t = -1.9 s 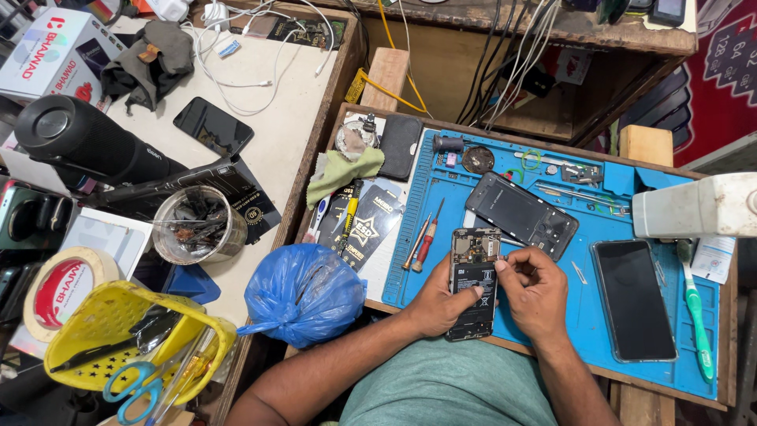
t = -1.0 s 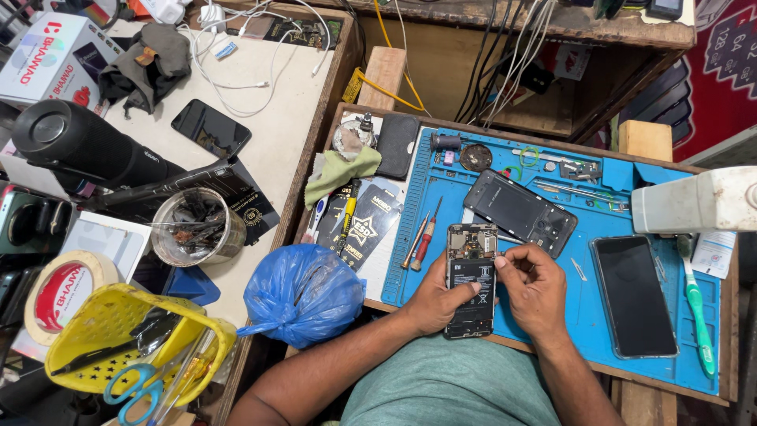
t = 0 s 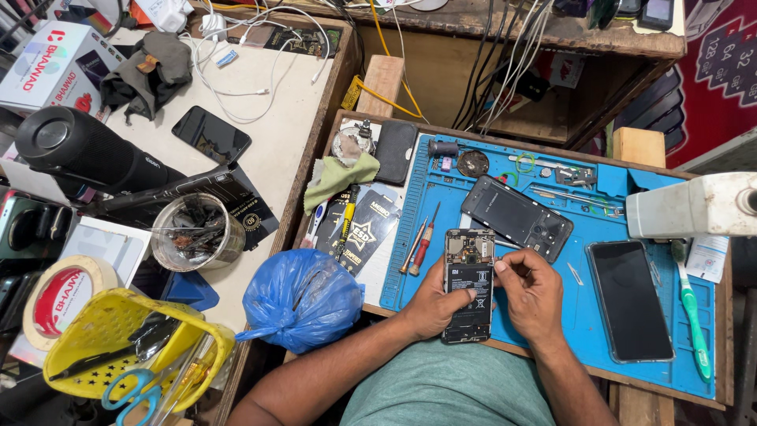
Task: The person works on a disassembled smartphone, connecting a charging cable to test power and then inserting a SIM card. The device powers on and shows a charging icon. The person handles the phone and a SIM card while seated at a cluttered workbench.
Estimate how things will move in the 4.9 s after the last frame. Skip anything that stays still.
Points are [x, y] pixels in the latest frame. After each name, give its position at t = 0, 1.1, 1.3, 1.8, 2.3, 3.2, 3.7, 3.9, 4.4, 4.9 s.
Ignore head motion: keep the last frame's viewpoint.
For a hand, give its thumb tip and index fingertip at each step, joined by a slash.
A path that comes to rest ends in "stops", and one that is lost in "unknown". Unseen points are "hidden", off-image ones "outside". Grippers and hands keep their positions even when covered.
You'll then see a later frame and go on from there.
right hand: [498, 263]/[498, 267] [500, 264]/[500, 266] [501, 262]/[500, 266] [506, 268]/[508, 269] [504, 281]/[518, 277] [488, 278]/[499, 272] [490, 282]/[496, 271] [485, 281]/[491, 272] stops

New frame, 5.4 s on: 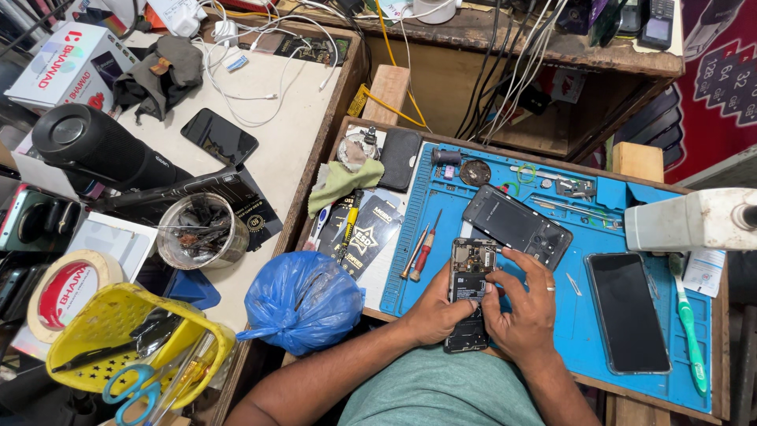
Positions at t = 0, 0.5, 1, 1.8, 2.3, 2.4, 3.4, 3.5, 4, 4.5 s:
right hand: [490, 286]/[490, 276] [488, 286]/[489, 278] [485, 288]/[482, 278] [479, 293]/[476, 283] [476, 293]/[475, 284] [476, 292]/[475, 283] [487, 293]/[482, 283] [489, 292]/[485, 282] [498, 288]/[492, 278] [498, 286]/[492, 277]

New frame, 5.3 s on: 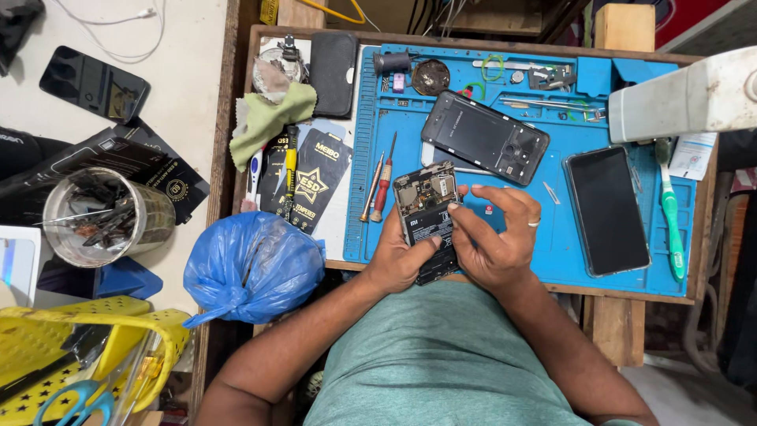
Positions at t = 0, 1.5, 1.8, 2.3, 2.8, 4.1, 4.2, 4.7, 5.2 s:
disassembled smartphone with exposed battery: [431, 222] [434, 244] [440, 240] [429, 232] [431, 232] [431, 231] [433, 230] [439, 232] [432, 216]
bunch of white charging cables: [450, 15] [450, 15] [450, 15] [450, 15] outside outside outside outside outside
left hand: [434, 241]/[440, 184] [446, 252]/[454, 200] [453, 251]/[474, 206] [445, 236]/[460, 189] [447, 237]/[465, 192] [447, 235]/[467, 191] [448, 236]/[467, 191] [457, 237]/[473, 192] [449, 215]/[463, 158]
right hand: [456, 216]/[453, 208] [493, 215]/[493, 207] [527, 143]/[536, 114] outside outside outside outside outside outside

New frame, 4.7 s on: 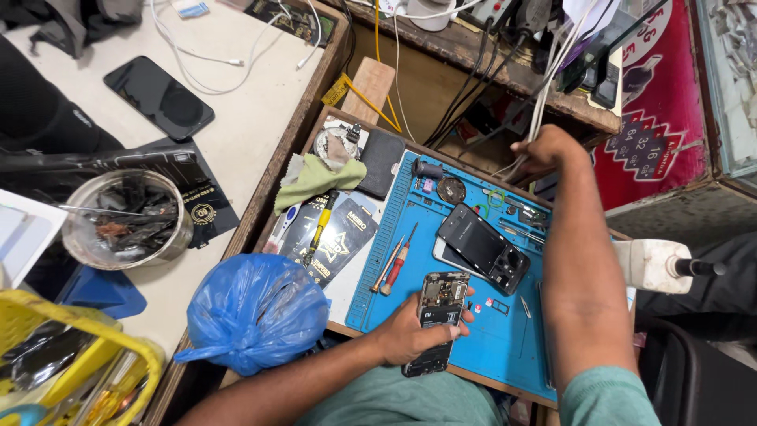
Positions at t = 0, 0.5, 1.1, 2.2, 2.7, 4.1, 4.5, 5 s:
disassembled smartphone with exposed battery: [436, 323] [447, 308] [532, 132] [435, 82] [382, 92] [398, 106] [486, 172] [467, 249]
bunch of white charging cables: [537, 124] outside hidden hidden outside hidden hidden outside
left hand: [455, 331]/[471, 294] [467, 310]/[480, 266] [571, 138]/[579, 99] [403, 37]/outside [352, 57]/[376, 29] [401, 81]/[389, 49] [492, 148]/[523, 100] [489, 252]/[482, 191]
right hand: [514, 147]/[523, 156] [621, 27]/[610, 43] outside/[624, 2] [521, 118]/[524, 107] [589, 100]/[594, 92] [734, 159]/[704, 55] [715, 154]/[706, 65] outside

